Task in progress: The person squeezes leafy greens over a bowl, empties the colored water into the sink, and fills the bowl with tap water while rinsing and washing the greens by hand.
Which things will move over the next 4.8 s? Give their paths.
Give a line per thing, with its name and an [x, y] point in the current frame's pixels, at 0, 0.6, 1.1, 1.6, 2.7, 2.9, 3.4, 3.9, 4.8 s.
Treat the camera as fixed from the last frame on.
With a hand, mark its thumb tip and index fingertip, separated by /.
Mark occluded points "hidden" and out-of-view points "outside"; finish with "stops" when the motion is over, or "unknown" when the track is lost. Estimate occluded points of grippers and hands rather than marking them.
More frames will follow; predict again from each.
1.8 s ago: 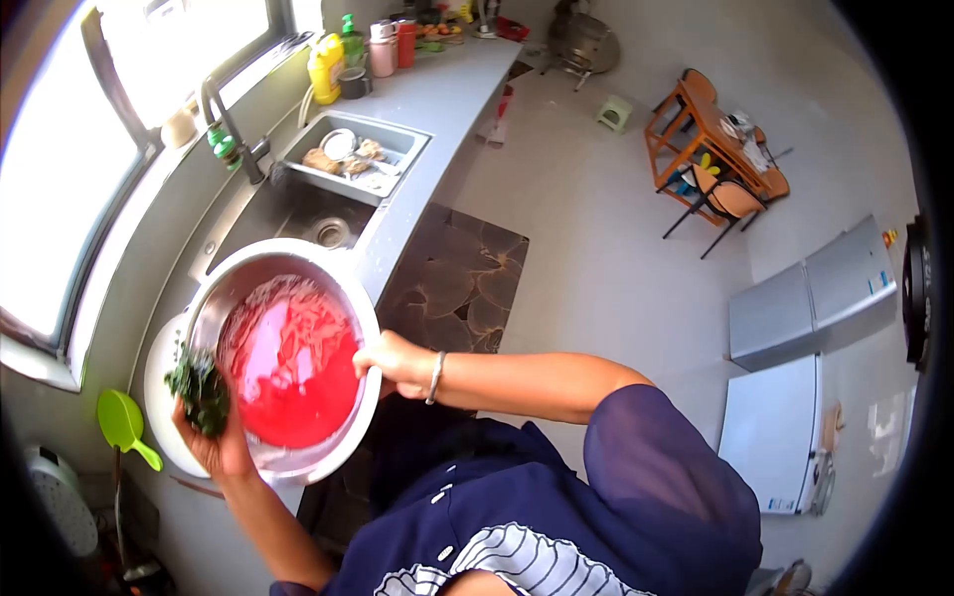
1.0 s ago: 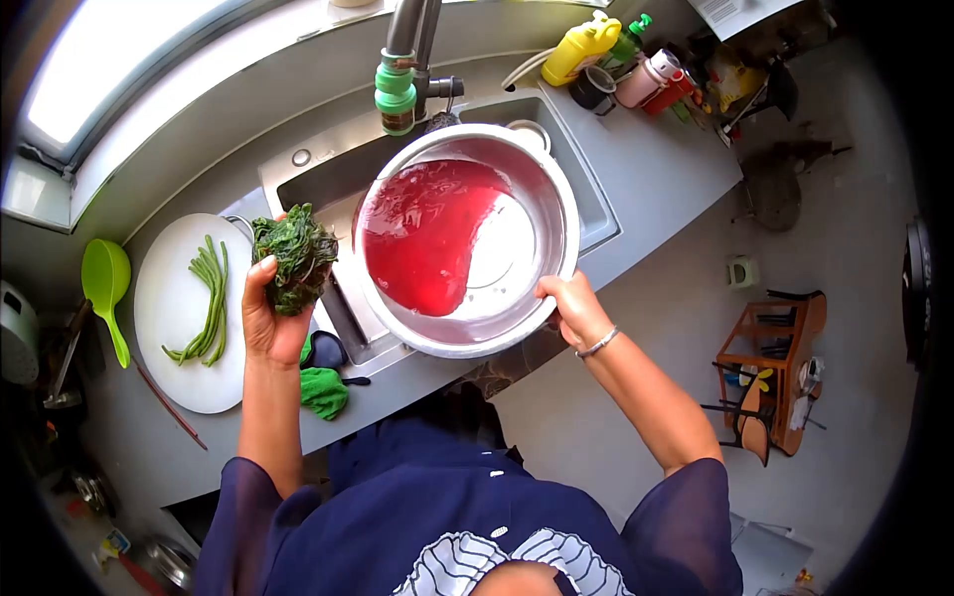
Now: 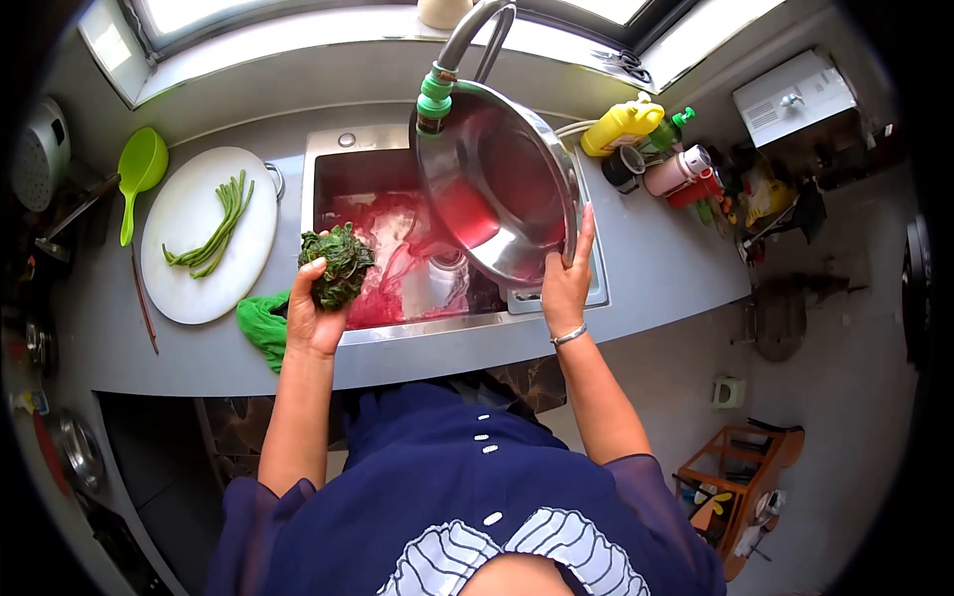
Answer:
large stainless steel bowl: [495, 183] [530, 186] [565, 230] [619, 268] stops
bunch of dark leafy greens: [337, 265] [417, 266] [397, 265] [411, 253] [437, 243] [403, 241] hidden hidden [385, 234]
left hand: [323, 260]/[328, 229] [398, 257]/[404, 231] [374, 257]/[380, 231] [385, 246]/[391, 223] [411, 218]/[431, 210] [383, 199]/[421, 196] [404, 206]/[416, 202] [401, 211]/[409, 204] [392, 206]/[410, 201]
right hand: [555, 253]/[588, 202] [589, 258]/[622, 215] [601, 299]/[600, 293] [625, 326]/[620, 323] [428, 184]/[402, 191] [388, 238]/[388, 214] [393, 218]/[391, 212] [382, 214]/[383, 209] [368, 222]/[372, 204]

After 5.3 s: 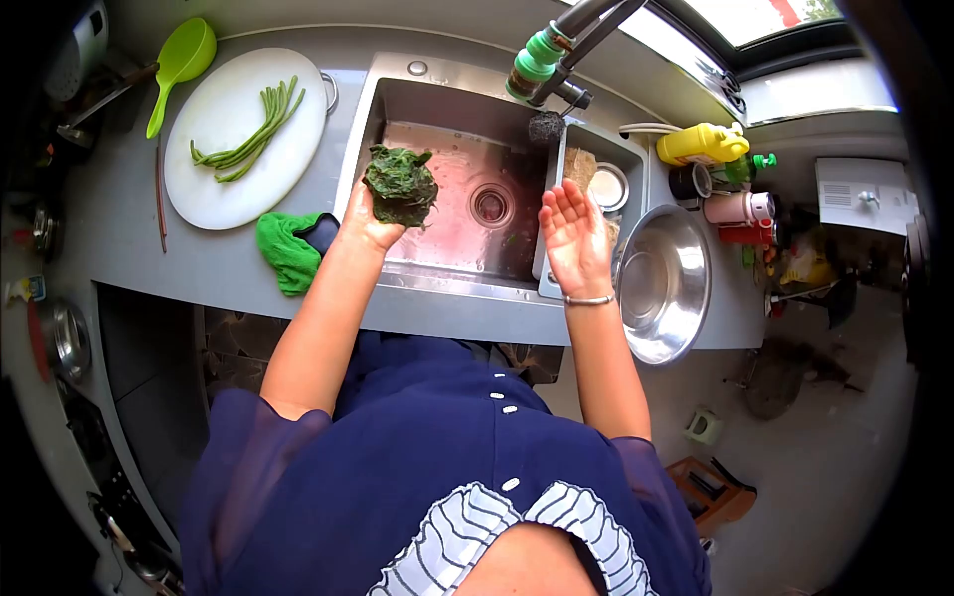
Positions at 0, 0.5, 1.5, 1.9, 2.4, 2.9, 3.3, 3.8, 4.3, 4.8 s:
large stainless steel bowl: [662, 285] [662, 285] [514, 212] [503, 191] [477, 174] [473, 185] [481, 179] [472, 175] stops
bunch of dark leafy greens: [400, 186] [424, 193] [489, 226] [485, 196] [485, 196] [485, 196] [461, 211] [477, 155] [480, 161] [478, 163]
left hand: [382, 152]/[402, 146] [405, 159]/[421, 155] [479, 192]/[476, 166] [423, 209]/[422, 195] [411, 227]/[403, 210] [412, 245]/[406, 228] [426, 235]/[415, 210] [415, 241]/[408, 214] [416, 235]/[409, 211] [411, 226]/[402, 206]
right hand: [594, 191]/[569, 181] [653, 332]/[622, 318] [560, 293]/[556, 297] [573, 259]/[572, 263] [582, 91]/[597, 87] [591, 95]/[594, 77] [476, 222]/[446, 190] [477, 140]/[473, 133] [494, 158]/[493, 123] [537, 127]/[528, 106]

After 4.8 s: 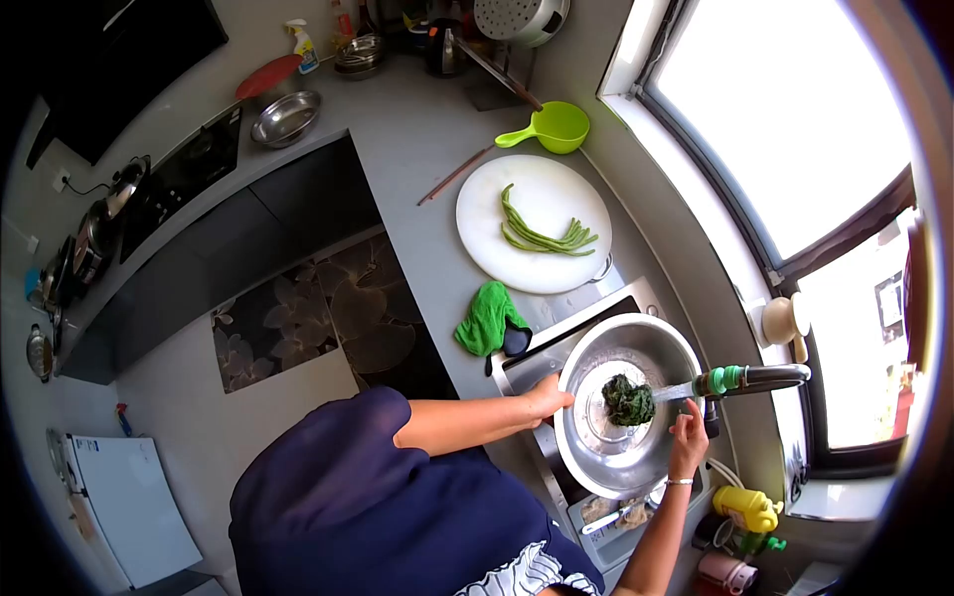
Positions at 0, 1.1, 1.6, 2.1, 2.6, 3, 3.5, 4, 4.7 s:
bunch of dark leafy greens: [628, 401] [628, 401] [628, 401] [620, 403] [625, 401] [610, 404] [610, 408] [601, 414] [603, 420]
right hand: [682, 414]/[689, 398] [710, 430]/[709, 432] [717, 429]/[726, 429] [639, 412]/[652, 395] [662, 410]/[685, 389] [653, 400]/[657, 395] [627, 419]/[635, 401] [639, 408]/[644, 396] [619, 421]/[623, 401]

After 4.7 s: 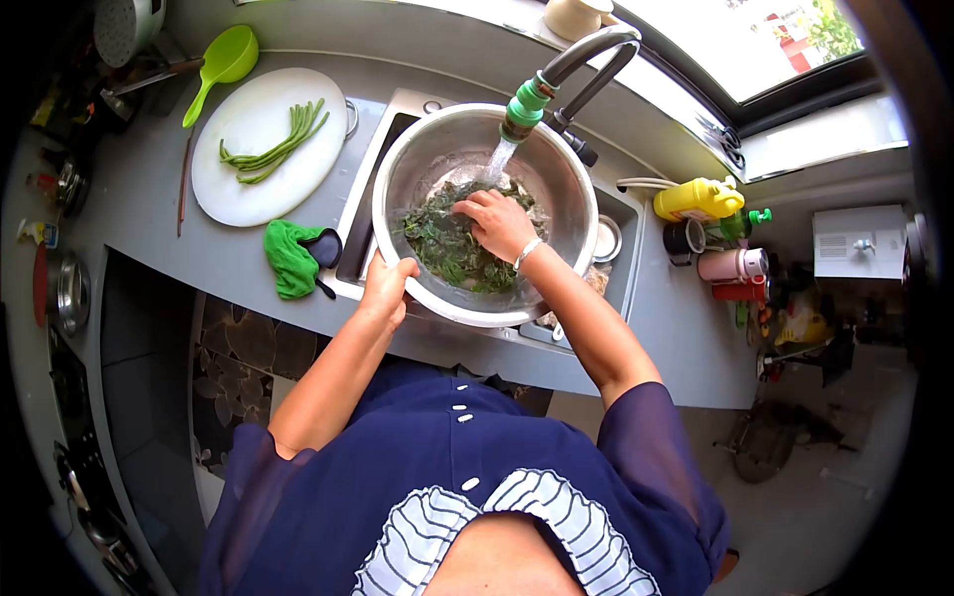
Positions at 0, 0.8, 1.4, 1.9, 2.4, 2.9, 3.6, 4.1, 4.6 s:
bunch of dark leafy greens: [464, 238] [462, 220] [484, 224] [471, 224] [465, 220] [469, 219] [476, 217] [459, 223] [458, 221]
right hand: [474, 227]/[461, 207] [453, 243]/[444, 197] [476, 240]/[449, 207] [470, 231]/[461, 202] [487, 246]/[475, 224] [463, 248]/[450, 217] [464, 236]/[444, 207] [480, 209]/[471, 194] [501, 203]/[504, 174]

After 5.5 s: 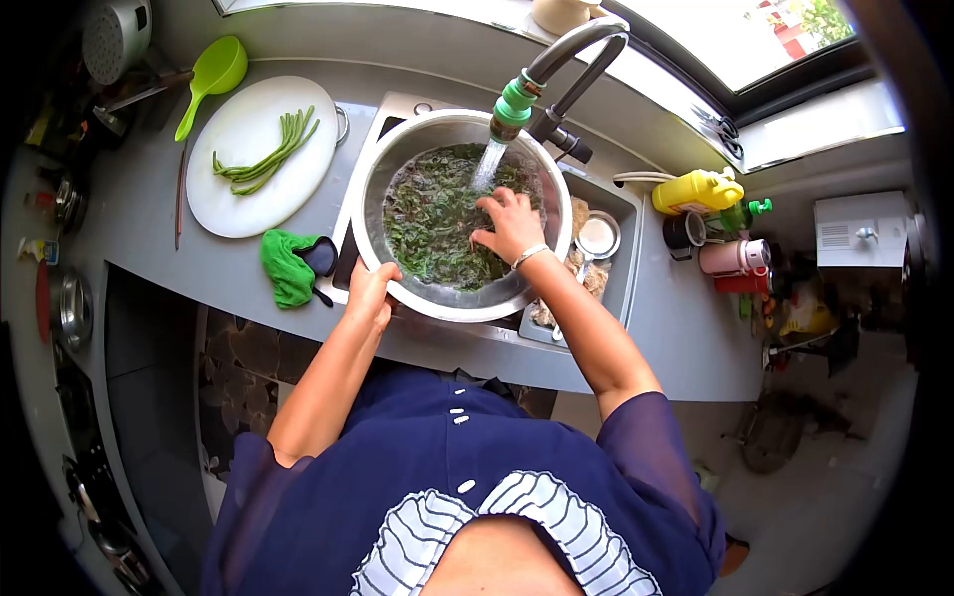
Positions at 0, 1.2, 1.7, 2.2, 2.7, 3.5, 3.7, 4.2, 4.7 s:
large stainless steel bowl: [462, 215] [468, 220] [455, 226] [451, 250] stops
bunch of dark leafy greens: [453, 218] [465, 217] [442, 232] [445, 248] [442, 251] [446, 250] [444, 247] [446, 249] [447, 255]
left hand: [398, 270]/[389, 242] [403, 270]/[395, 245] [389, 280]/[381, 254] [385, 300]/[378, 278] stops
right hand: [478, 245]/[471, 214] [468, 271]/[427, 242] [467, 261]/[452, 250] [439, 289]/[423, 263] [444, 262]/[434, 250] [427, 301]/[415, 291] [440, 305]/[412, 282] [437, 294]/[427, 289] [459, 255]/[457, 221]

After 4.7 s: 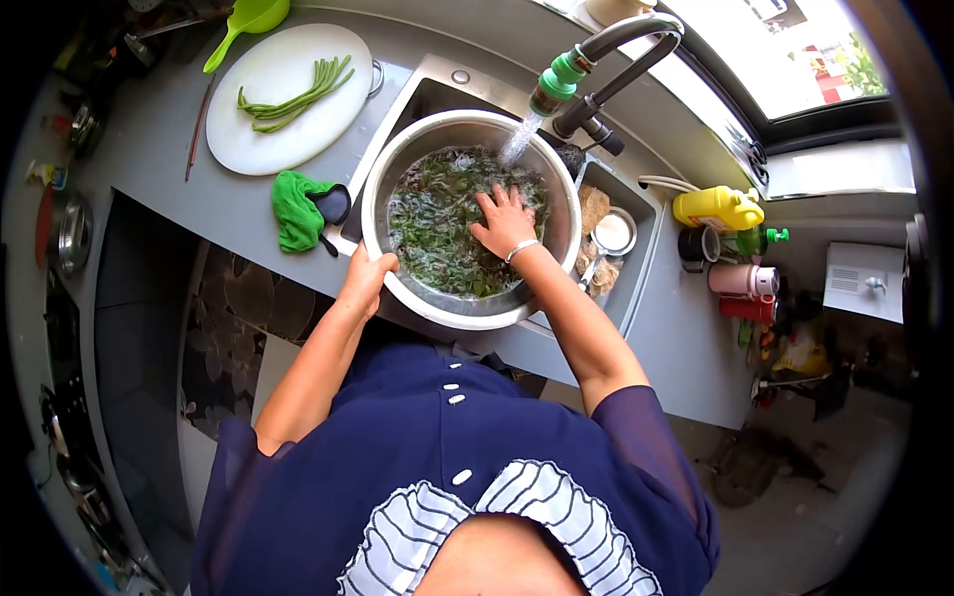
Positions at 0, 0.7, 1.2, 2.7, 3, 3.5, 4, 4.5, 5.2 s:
left hand: [396, 259]/[393, 237] [396, 260]/[394, 233] [398, 259]/[397, 235] [400, 256]/[395, 237] [398, 253]/[393, 234] [398, 257]/[393, 236] [398, 256]/[394, 235] [399, 257]/[394, 240] [382, 273]/[381, 243]
right hand: [476, 225]/[479, 190] [460, 225]/[472, 185] [481, 209]/[471, 195] [519, 204]/[507, 192] [479, 234]/[483, 205] [495, 153]/[499, 153] [613, 142]/[626, 133] [589, 142]/[628, 124] [557, 224]/[561, 206]

